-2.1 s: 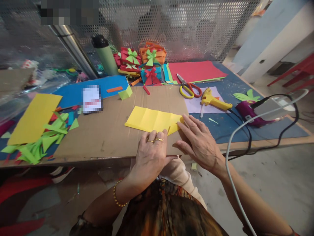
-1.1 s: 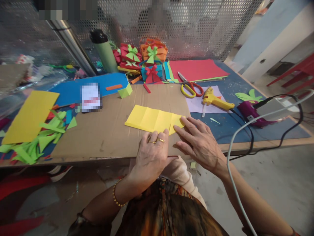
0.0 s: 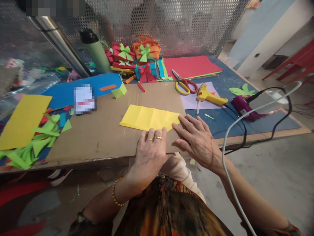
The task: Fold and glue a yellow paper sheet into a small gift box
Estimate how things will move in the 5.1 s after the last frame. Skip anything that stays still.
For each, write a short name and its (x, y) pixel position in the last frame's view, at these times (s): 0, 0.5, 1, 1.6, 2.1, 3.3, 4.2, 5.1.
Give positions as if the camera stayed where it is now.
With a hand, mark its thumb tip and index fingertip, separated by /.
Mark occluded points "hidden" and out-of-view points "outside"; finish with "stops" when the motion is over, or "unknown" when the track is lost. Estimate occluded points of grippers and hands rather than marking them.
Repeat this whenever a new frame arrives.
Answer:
creased yellow paper sheet: (150, 119) (150, 120) (150, 119) (151, 120) (152, 119) (151, 120) (149, 127) (147, 128)
left hand: (174, 149)/(164, 127) (174, 148)/(164, 127) (173, 147)/(164, 128) (177, 148)/(164, 128) (168, 143)/(164, 128) (176, 150)/(164, 129) (146, 166)/(135, 145) (136, 154)/(141, 149)
right hand: (175, 140)/(172, 126) (179, 136)/(177, 123) (177, 139)/(174, 127) (173, 150)/(172, 129) (166, 153)/(165, 131) (171, 153)/(181, 125) (168, 162)/(163, 131) (157, 161)/(153, 134)

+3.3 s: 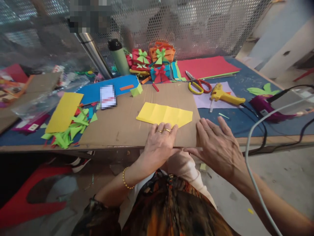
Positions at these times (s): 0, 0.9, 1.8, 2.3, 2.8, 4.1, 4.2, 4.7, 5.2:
creased yellow paper sheet: (164, 115) (162, 121) stops
left hand: (187, 146)/(176, 125) (158, 157)/(149, 138) (150, 145)/(154, 141) (153, 148)/(155, 143) (154, 139)/(155, 143) (151, 135)/(151, 132) (152, 135)/(151, 133) (152, 134)/(153, 136) (154, 134)/(153, 135)
right hand: (182, 147)/(194, 121) (179, 154)/(175, 126) (169, 152)/(166, 128) (157, 158)/(158, 142) (165, 155)/(163, 140) (166, 153)/(162, 140) (166, 153)/(162, 140) (166, 153)/(162, 140) (162, 153)/(162, 134)

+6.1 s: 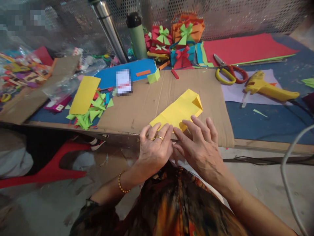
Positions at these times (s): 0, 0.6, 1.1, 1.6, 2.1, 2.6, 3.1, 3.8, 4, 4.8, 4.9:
left hand: (171, 139)/(174, 127) (163, 141)/(163, 130) (176, 147)/(168, 127) (179, 148)/(173, 128) (179, 146)/(177, 125) (179, 146)/(176, 128) (179, 145)/(177, 126) (172, 145)/(170, 127) (175, 149)/(171, 127) (173, 148)/(165, 125) (180, 150)/(172, 127)
right hand: (176, 142)/(174, 129) (176, 143)/(175, 130) (177, 143)/(175, 130) (179, 143)/(174, 130) (180, 147)/(175, 134) (181, 145)/(177, 133) (185, 144)/(181, 132) (182, 144)/(178, 134) stops

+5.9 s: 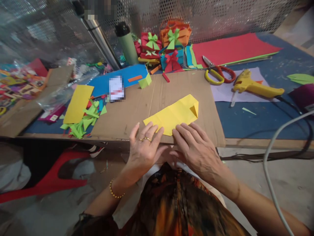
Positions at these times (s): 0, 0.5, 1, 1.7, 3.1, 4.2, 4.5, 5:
left hand: (167, 144)/(163, 129) (172, 145)/(169, 127) (172, 144)/(172, 128) (171, 145)/(165, 118) (164, 135)/(163, 122) (156, 120)/(160, 116) (157, 121)/(162, 116) (159, 121)/(163, 117)
right hand: (169, 151)/(172, 131) (185, 148)/(183, 124) (185, 140)/(188, 119) (184, 148)/(185, 126) (183, 141)/(187, 120) (183, 128)/(187, 123) (185, 129)/(187, 121) (186, 130)/(189, 120)

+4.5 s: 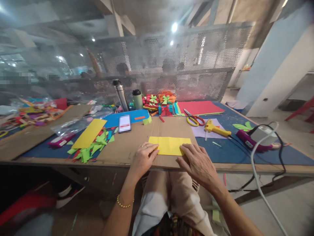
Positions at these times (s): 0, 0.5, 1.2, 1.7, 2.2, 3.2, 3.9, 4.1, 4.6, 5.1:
left hand: (156, 149)/(160, 146) (158, 149)/(161, 146) (158, 149)/(161, 146) (166, 158)/(161, 149) (170, 172)/(161, 145) (167, 167)/(160, 144) (195, 180)/(183, 151) (196, 180)/(184, 150) (196, 176)/(185, 153) (187, 178)/(176, 152)
right hand: (178, 156)/(179, 151) (179, 158)/(180, 150) (179, 158)/(179, 149) (179, 157)/(179, 149) (179, 159)/(179, 148) (178, 164)/(180, 149) (187, 160)/(187, 144) (182, 169)/(183, 148) (183, 165)/(182, 149) (184, 169)/(182, 147)

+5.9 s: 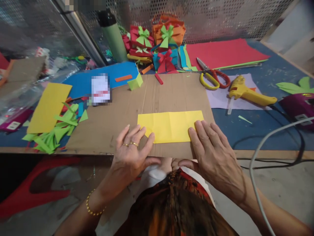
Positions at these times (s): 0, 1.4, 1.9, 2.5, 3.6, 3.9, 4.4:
creased yellow paper sheet: (170, 127) (170, 126) (167, 125) (173, 113) (169, 95) (173, 84) (178, 74)
left hand: (159, 155)/(154, 136) (169, 157)/(161, 137) (164, 153)/(160, 131) (187, 112)/(191, 93) (160, 86)/(159, 91) (153, 82)/(153, 84) unknown
right hand: (178, 160)/(188, 129) (179, 156)/(182, 136) (184, 116)/(183, 111) (174, 102)/(181, 105) (171, 96)/(188, 102) (184, 79)/(193, 92) (190, 80)/(190, 84)

